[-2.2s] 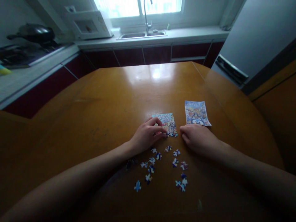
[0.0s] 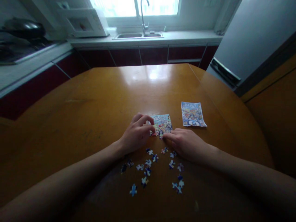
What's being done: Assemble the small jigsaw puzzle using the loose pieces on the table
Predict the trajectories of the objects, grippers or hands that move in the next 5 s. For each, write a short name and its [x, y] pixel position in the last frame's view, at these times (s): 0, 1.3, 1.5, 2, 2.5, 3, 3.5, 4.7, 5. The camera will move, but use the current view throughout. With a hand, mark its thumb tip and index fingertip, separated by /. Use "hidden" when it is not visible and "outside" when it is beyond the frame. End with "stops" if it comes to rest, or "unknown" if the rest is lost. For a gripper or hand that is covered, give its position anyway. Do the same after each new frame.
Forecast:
dark blue and white puzzle piece: [155, 158] [155, 158] [155, 158] [156, 158] [157, 149] [154, 137] [153, 138] [156, 138] [156, 138]
left hand: [150, 129]/[155, 132] [153, 131]/[157, 130] [148, 124]/[149, 124] [156, 166]/[154, 156] [155, 152]/[157, 148] [154, 139]/[154, 136] [157, 142]/[155, 136] [155, 140]/[157, 137] [155, 140]/[157, 137]
right hand: [172, 141]/[164, 141] [178, 131]/[176, 136] [179, 134]/[180, 138] stops

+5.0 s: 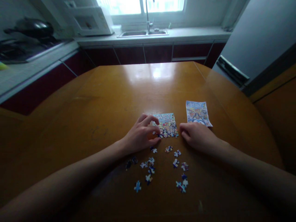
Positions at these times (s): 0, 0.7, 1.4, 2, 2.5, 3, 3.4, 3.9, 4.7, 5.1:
dark blue and white puzzle piece: [160, 136] [160, 136] [157, 138] [157, 139] [160, 134] [161, 135] [161, 135] [160, 135] [164, 159] [163, 158]
left hand: [159, 138]/[161, 135] [160, 138]/[163, 135] [160, 134]/[157, 133] [155, 142]/[159, 138] [161, 138]/[160, 133] [162, 140]/[162, 134] [162, 140]/[162, 134] [161, 138]/[162, 135] [171, 154]/[168, 148] [159, 130]/[158, 127]

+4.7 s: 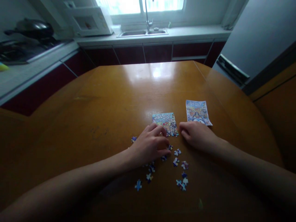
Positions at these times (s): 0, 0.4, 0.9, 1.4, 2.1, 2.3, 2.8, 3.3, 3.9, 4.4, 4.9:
pinkish multicolored puzzle piece: [170, 147] [168, 145] [169, 146] [157, 132] [158, 134] stops
left hand: [171, 153]/[169, 147] [159, 129]/[158, 126] [167, 148]/[166, 147] [158, 135]/[158, 134] [160, 137]/[160, 134] [159, 135]/[161, 134] [159, 138]/[163, 137] [151, 128]/[159, 130] [153, 134]/[161, 137] [150, 130]/[161, 132] [151, 132]/[161, 136]
right hand: [183, 132]/[183, 135] [184, 131]/[184, 136] [183, 131]/[184, 135] [183, 131]/[183, 135] [183, 131]/[184, 135] [183, 132]/[183, 135] [183, 131]/[184, 136] [183, 131]/[184, 136] [183, 131]/[184, 135] [184, 130]/[183, 135] [171, 140]/[163, 137]

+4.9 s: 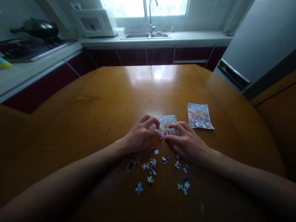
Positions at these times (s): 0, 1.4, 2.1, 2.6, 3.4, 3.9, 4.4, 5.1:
left hand: [152, 134]/[163, 138] [151, 129]/[160, 134] [150, 126]/[159, 130] [138, 114]/[144, 114] [139, 114]/[143, 117] [155, 149]/[158, 150] [155, 159]/[157, 161] [152, 161]/[157, 165]
right hand: [173, 143]/[165, 139] [173, 139]/[165, 137] [179, 134]/[170, 132] [189, 133]/[189, 139] stops

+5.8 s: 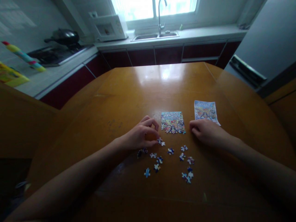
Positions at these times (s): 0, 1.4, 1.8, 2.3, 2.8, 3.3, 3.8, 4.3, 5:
dark blue and white puzzle piece: [171, 151] [171, 151] [171, 151] [171, 151] [171, 151] [171, 151] [171, 151] [171, 151] [173, 162]
white and lilac puzzle piece: [159, 140] [163, 131] stops
white and navy puzzle piece: [162, 143] [162, 143] [162, 143] [162, 143] [162, 143] [162, 143] [162, 143] [163, 145] [164, 152]
left hand: [158, 142]/[159, 140] [164, 134]/[164, 133] [159, 130]/[164, 130] [159, 135]/[169, 132] [157, 129]/[165, 129] [156, 129]/[161, 130] [156, 128]/[160, 130] [162, 146]/[164, 143] [161, 154]/[166, 151]
right hand: [194, 129]/[195, 134] [193, 129]/[195, 134] [193, 129]/[195, 134] [194, 129]/[195, 134] [194, 129]/[195, 134] [193, 129]/[194, 134] [194, 129]/[194, 134] [186, 152]/[185, 152] [176, 165]/[176, 166]

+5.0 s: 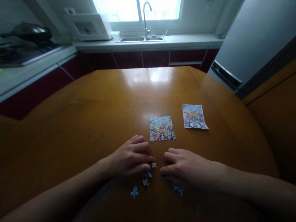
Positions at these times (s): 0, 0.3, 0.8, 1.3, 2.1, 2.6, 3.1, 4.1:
left hand: [149, 168]/[156, 163] [137, 138]/[144, 141] [132, 127]/[139, 135] [133, 127]/[139, 134] [150, 155]/[148, 154] [148, 153]/[148, 153] stops
right hand: [167, 179]/[167, 180] [169, 165]/[171, 169] [179, 148]/[183, 153] [180, 150]/[183, 154] [179, 149]/[183, 154] [179, 150]/[183, 155] [173, 168]/[176, 167] [175, 157]/[172, 161]

